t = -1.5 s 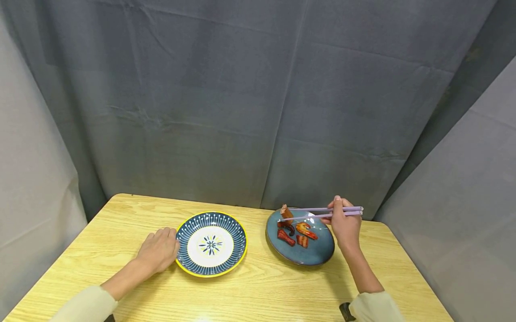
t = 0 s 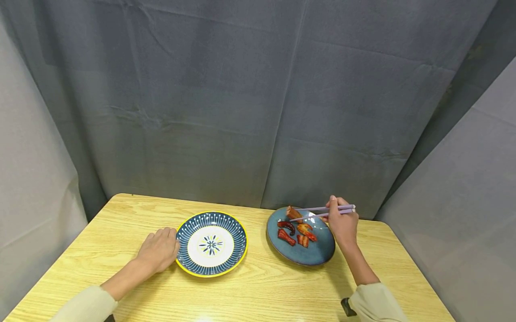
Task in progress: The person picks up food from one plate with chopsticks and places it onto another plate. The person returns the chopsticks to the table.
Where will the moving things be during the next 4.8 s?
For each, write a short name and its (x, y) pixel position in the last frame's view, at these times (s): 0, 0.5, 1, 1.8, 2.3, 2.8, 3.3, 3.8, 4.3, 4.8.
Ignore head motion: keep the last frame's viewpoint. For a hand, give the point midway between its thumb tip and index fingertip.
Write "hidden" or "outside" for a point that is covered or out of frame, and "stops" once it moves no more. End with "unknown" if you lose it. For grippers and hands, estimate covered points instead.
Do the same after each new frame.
pair of lavender chopsticks: (322, 212) (320, 213) (321, 213) (327, 216) (341, 219) (354, 224) (363, 227) (366, 232) (364, 240) (357, 250)
right hand: (335, 200) (332, 202) (334, 202) (341, 205) (350, 209) (362, 212) (372, 216) (373, 223) (367, 234) (358, 248)

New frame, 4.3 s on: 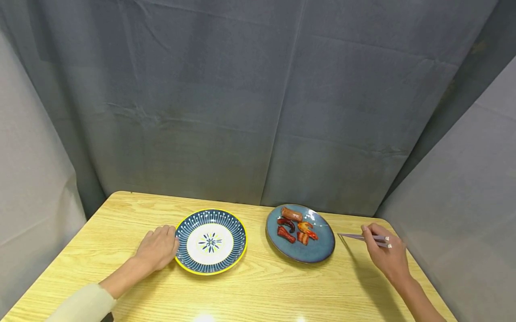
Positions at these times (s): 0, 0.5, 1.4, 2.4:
pair of lavender chopsticks: (364, 238) (357, 247) (349, 256) (350, 260)
right hand: (368, 232) (358, 245) (353, 263) (357, 269)

